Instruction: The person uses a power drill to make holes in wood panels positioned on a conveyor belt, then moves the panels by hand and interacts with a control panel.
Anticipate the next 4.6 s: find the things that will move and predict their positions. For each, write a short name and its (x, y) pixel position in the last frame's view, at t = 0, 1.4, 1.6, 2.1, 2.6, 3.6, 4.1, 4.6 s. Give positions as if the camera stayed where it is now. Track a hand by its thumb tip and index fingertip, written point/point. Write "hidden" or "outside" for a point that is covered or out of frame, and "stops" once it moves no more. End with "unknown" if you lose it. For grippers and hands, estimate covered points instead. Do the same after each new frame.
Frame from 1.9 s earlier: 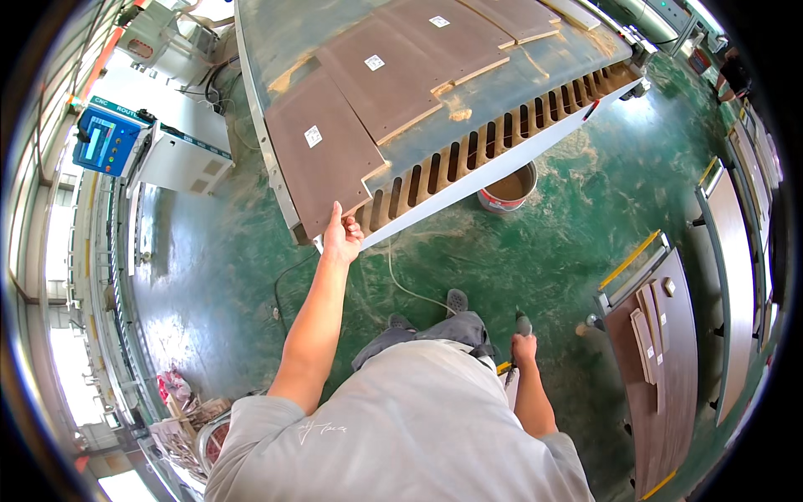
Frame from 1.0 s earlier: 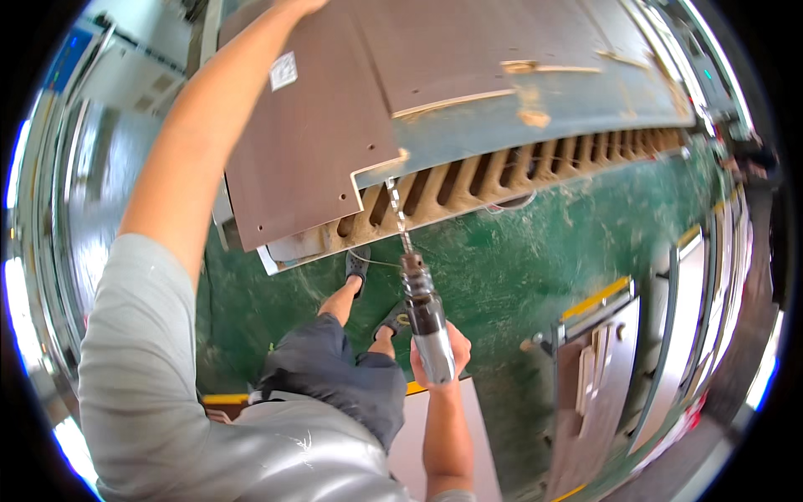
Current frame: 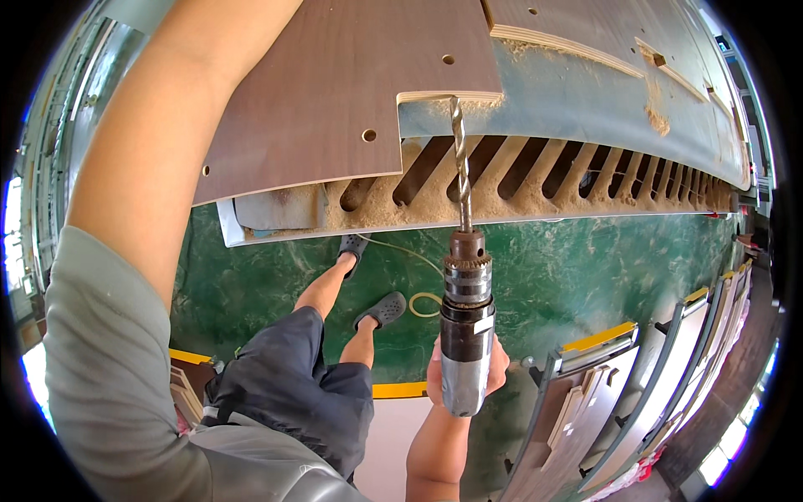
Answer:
pneumatic power drill: (467, 320) (463, 327) (467, 327) (453, 329) (466, 321) (456, 311) (448, 303) (447, 302)
notched brown wood panel: (339, 75) (363, 68) (360, 66) (368, 64) (365, 65) (369, 50) (368, 43) (370, 33)
right hand: (439, 343)/(453, 332) (429, 355)/(449, 344) (429, 354)/(449, 343) (424, 350)/(446, 338) (432, 339)/(456, 324) (429, 333)/(451, 311) (427, 337)/(451, 308) (417, 334)/(433, 318)

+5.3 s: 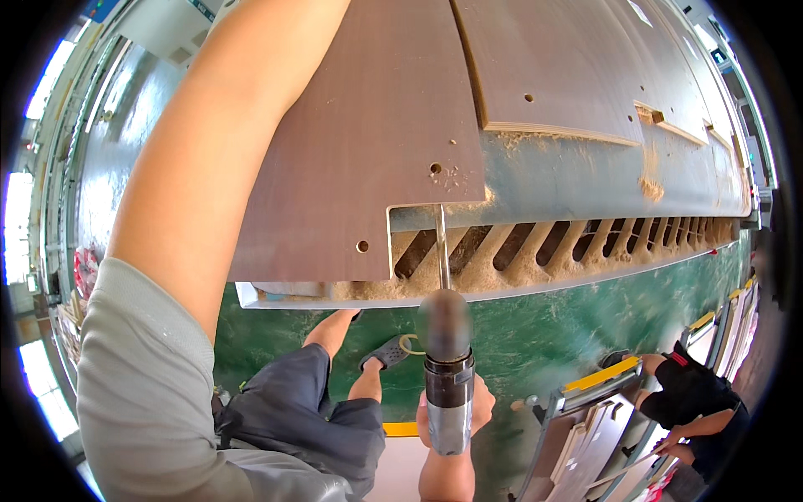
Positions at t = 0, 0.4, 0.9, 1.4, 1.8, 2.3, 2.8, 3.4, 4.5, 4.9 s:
pneumatic power drill: (448, 370) (425, 371) (464, 459) (429, 445) (418, 431) (505, 434) (596, 366) (606, 368) stops
notched brown wood panel: (364, 132) (391, 133) (504, 47) stops
notched brown wood panel: (546, 63) (546, 63) (546, 63) (539, 37) (522, 30) (547, 112) (643, 153) (542, 169) (543, 164) (549, 165)
left hand: outside outside outside outside outside outside (612, 8)/outside outside stops
right hand: (424, 386)/(435, 381) (419, 392)/(430, 383) (436, 479)/(436, 476) (391, 464)/(408, 457) (384, 464)/(395, 458) (468, 466)/(482, 456) (582, 401)/(591, 386) (592, 386)/(595, 380) stops

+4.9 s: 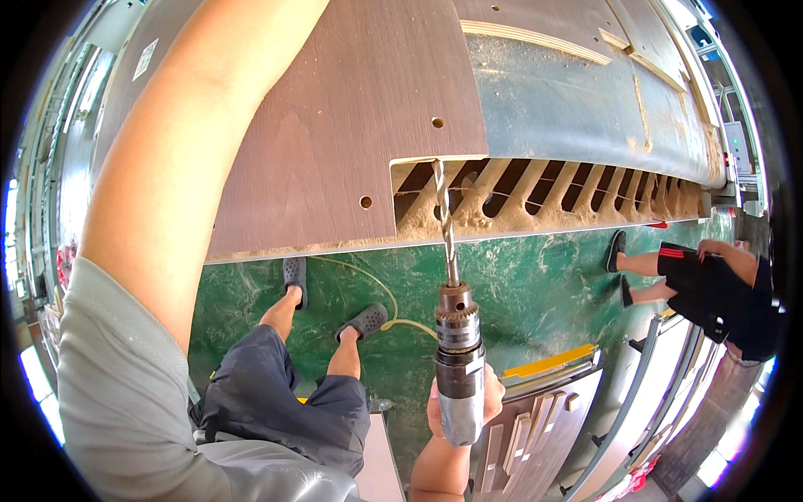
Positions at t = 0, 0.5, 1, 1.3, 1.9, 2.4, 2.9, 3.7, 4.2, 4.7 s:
pneumatic power drill: (459, 359) (460, 362) (460, 363) (460, 361) (456, 362) (453, 368) (443, 365) (433, 363) (419, 361) (418, 361)
notched brown wood panel: (351, 119) (351, 120) (348, 123) (349, 123) (349, 121) (344, 118) (343, 118) (339, 114) stops
right hand: (432, 380)/(449, 373) (431, 375)/(448, 371) (431, 375)/(451, 367) (434, 374)/(452, 370) (428, 380)/(447, 366) (418, 378)/(439, 371) (411, 383)/(434, 368) (402, 385)/(423, 372) (390, 375)/(407, 364) (388, 373)/(413, 357)

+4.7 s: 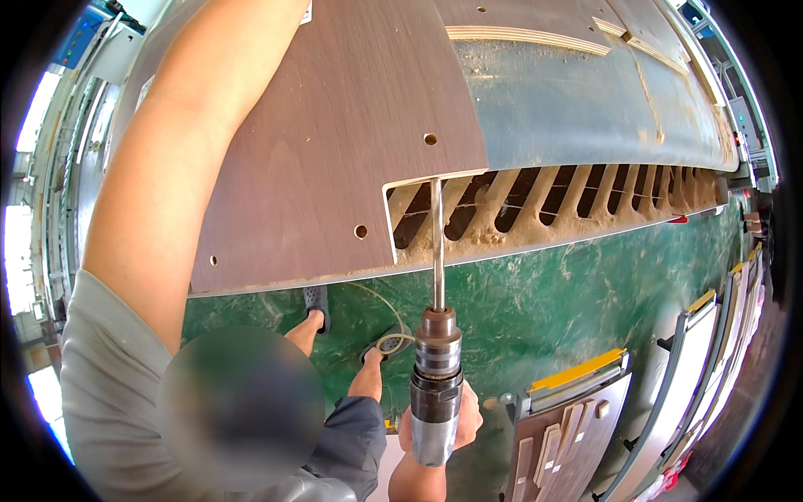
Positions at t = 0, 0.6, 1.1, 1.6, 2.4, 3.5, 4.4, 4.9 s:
pneumatic power drill: (435, 383) (449, 383) (438, 381) (382, 360) (355, 343) (482, 377) (469, 389) (466, 390)
notched brown wood panel: (339, 132) (331, 128) (327, 130) (305, 100) (303, 84) (335, 116) (334, 128) (342, 133)
right hand: (406, 396)/(430, 379) (439, 391)/(456, 381) (427, 384)/(441, 381) (372, 363)/(392, 355) (347, 345)/(357, 345) (456, 397)/(475, 396) (447, 406)/(457, 399) (437, 405)/(449, 396)

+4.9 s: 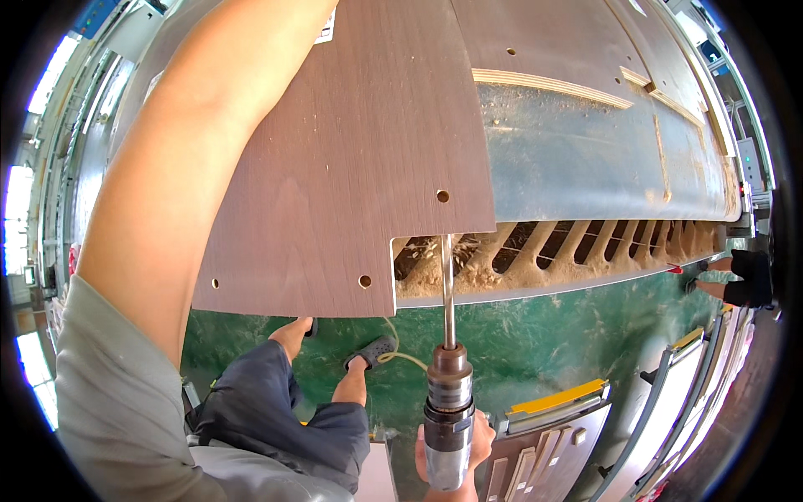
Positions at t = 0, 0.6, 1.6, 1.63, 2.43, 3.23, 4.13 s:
pneumatic power drill: (448, 417) (450, 410) (454, 417) (454, 414) (440, 395) (462, 485) hidden
notched brown wood panel: (351, 151) (353, 150) (351, 156) (352, 156) (337, 149) (312, 88) (312, 88)
left hand: outside outside outside outside outside (419, 55)/(431, 43) unknown
right hand: (419, 428)/(432, 420) (421, 422)/(434, 414) (420, 415)/(433, 409) (420, 414)/(434, 407) (414, 408)/(427, 397) outside/(436, 482) unknown

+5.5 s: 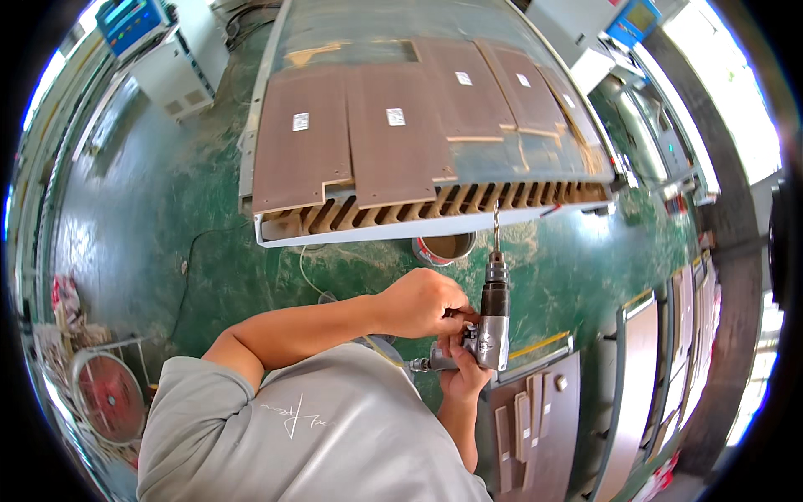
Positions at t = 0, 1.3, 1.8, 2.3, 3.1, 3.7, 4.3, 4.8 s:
pneumatic power drill: (494, 305) (560, 177) (545, 165) (546, 180) (581, 239) (567, 221) (575, 277) (563, 320)
notched brown wood panel: (397, 129) (379, 135) (302, 141) (275, 128) stops
notched brown wood panel: (464, 88) (464, 88) (464, 88) (464, 88) (437, 116) (457, 113) (463, 109) (467, 107)
left hand: (457, 325)/(466, 312) (356, 178)/(356, 166) (270, 189)/(275, 174) (251, 114)/(229, 96) (450, 65)/(441, 47) (478, 151)/(477, 113) (461, 174)/(486, 158) (458, 174)/(492, 157)
right hand: (454, 348)/(469, 312) (551, 202)/(549, 187) (534, 190)/(535, 176) (530, 202)/(532, 191) (561, 245)/(569, 243) (549, 233)/(556, 228) (553, 292)/(560, 282) (539, 342)/(547, 327)

